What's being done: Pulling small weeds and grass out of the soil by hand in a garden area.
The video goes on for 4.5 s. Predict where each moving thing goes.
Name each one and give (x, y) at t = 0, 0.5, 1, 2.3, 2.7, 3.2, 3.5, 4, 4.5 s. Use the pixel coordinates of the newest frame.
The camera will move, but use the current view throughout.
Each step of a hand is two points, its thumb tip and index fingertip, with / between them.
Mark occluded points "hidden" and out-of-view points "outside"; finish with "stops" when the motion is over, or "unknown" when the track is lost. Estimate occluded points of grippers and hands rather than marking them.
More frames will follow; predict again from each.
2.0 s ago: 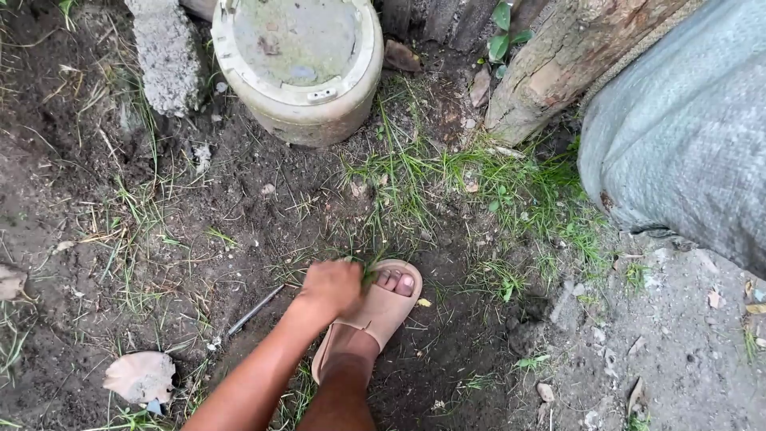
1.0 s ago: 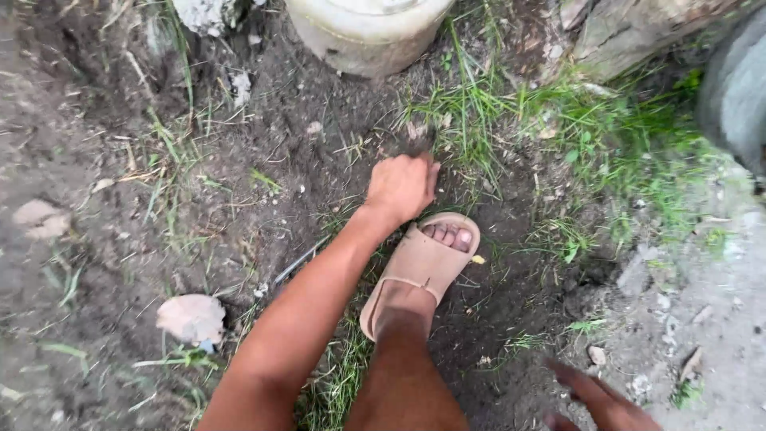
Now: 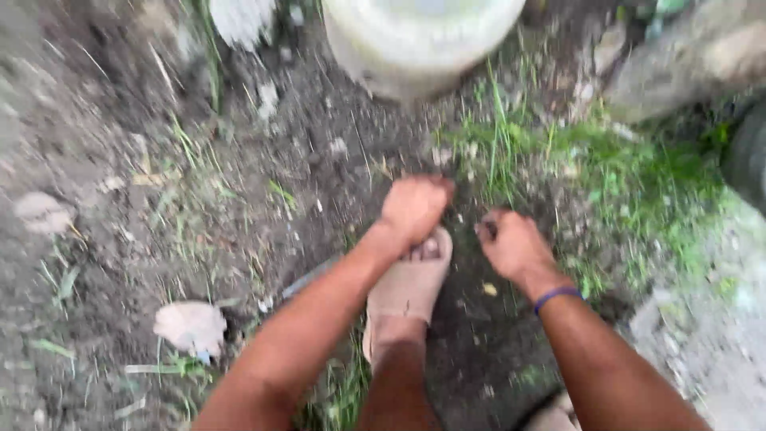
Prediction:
left hand: (445, 206)/(441, 198) (436, 218)/(433, 215) (401, 219)/(408, 208) (470, 193)/(469, 189) (473, 203)/(459, 198) (474, 191)/(463, 198) (426, 225)/(416, 231) (411, 217)/(398, 221) (430, 227)/(415, 232)
right hand: (479, 233)/(478, 226) (479, 281)/(492, 241) (466, 344)/(483, 294) (453, 357)/(478, 307) (454, 356)/(480, 305) (452, 356)/(480, 306) (476, 326)/(482, 303) (484, 189)/(487, 200) (509, 265)/(526, 287)

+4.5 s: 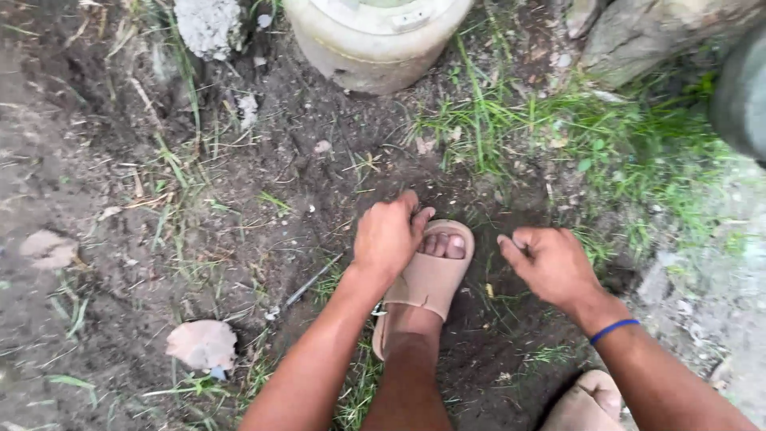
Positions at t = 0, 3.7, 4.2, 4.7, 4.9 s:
left hand: (422, 214)/(409, 221) (460, 204)/(444, 160) (459, 213)/(439, 162) (456, 207)/(436, 162) (454, 195)/(436, 157)

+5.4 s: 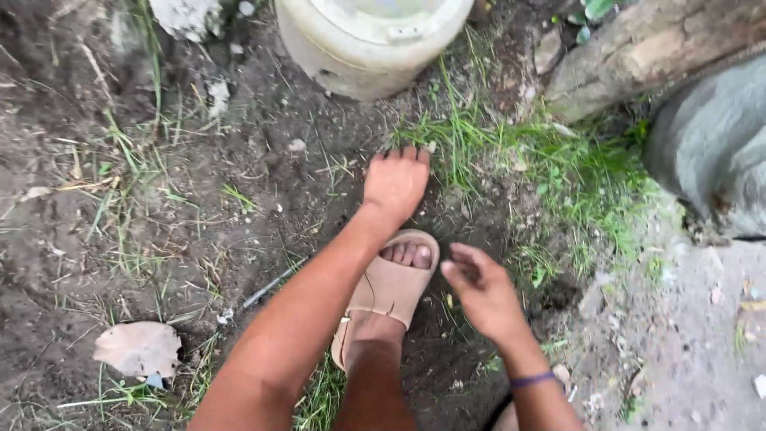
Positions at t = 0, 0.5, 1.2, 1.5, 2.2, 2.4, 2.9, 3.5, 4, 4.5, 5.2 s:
left hand: (411, 173)/(419, 158) (411, 186)/(422, 146) (401, 199)/(393, 211) (414, 200)/(412, 179) (414, 174)/(416, 169) (416, 138)/(407, 142) (411, 199)/(408, 194) (414, 185)/(427, 172) (424, 182)/(418, 176) (420, 168)/(429, 131) (412, 164)/(415, 156)
right hand: (445, 268)/(449, 247) (394, 303)/(420, 256) (397, 304)/(421, 257) (396, 304)/(422, 257) (397, 305)/(421, 259) (397, 306)/(421, 259) (397, 306)/(420, 259) (397, 306)/(421, 259) (397, 307)/(421, 260) (396, 308)/(420, 261) (432, 310)/(459, 277)

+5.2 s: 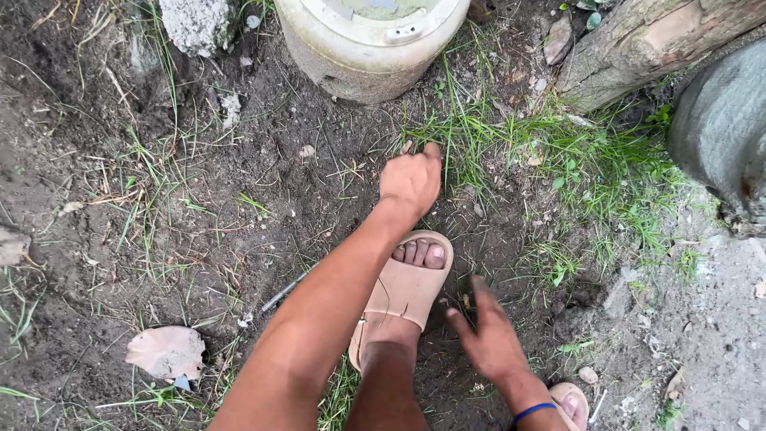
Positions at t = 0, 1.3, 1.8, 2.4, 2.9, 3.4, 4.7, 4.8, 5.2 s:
small tuft of green grass: (419, 132) (419, 132) (419, 132) (419, 132) hidden hidden (397, 197) stops
left hand: (423, 163)/(425, 155) (414, 212)/(423, 166) (423, 221)/(421, 167) (414, 221)/(421, 170) (428, 157)/(427, 104) (434, 92)/(442, 115) (404, 205)/(400, 230) stops
right hand: (449, 308)/(475, 274) (476, 355)/(501, 348) (459, 394)/(459, 383) (589, 129)/(638, 103) (459, 375)/(492, 329) (436, 377)/(482, 340) (469, 359)/(470, 352) (487, 328)/(487, 324) (478, 330)/(479, 318)

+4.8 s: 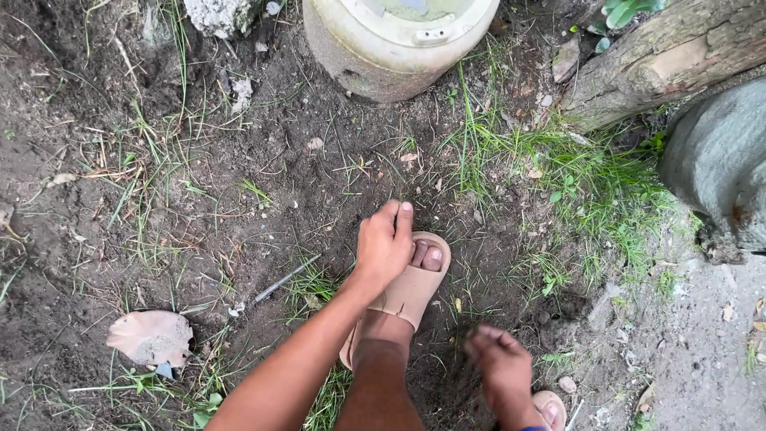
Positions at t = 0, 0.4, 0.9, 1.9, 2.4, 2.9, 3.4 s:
small tuft of green grass: (400, 196) (401, 200) (397, 199) hidden hidden (457, 274) (464, 250)
left hand: (405, 204)/(401, 230) (406, 208)/(401, 235) (402, 208)/(400, 235) (409, 213)/(403, 240) (412, 209)/(406, 228) (454, 235)/(470, 242) (469, 225)/(475, 228)
right hand: (476, 335)/(477, 331) (468, 337)/(470, 324) (650, 275)/(651, 251) (514, 317)/(511, 323) (503, 328)/(487, 341) (448, 310)/(450, 280) (465, 265)/(456, 268)

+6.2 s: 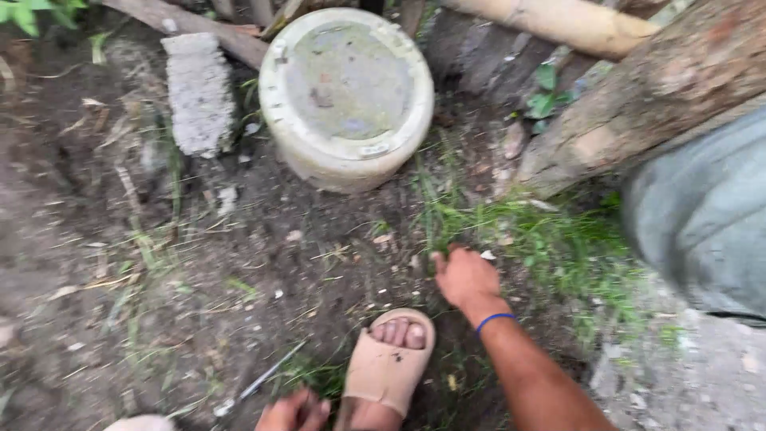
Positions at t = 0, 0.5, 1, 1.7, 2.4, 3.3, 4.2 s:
right hand: (432, 260)/(448, 266) (443, 258)/(449, 255) (429, 246)/(453, 259) (435, 272)/(435, 292) (432, 279)/(433, 297) (425, 272)/(436, 282) (416, 308)/(419, 323)

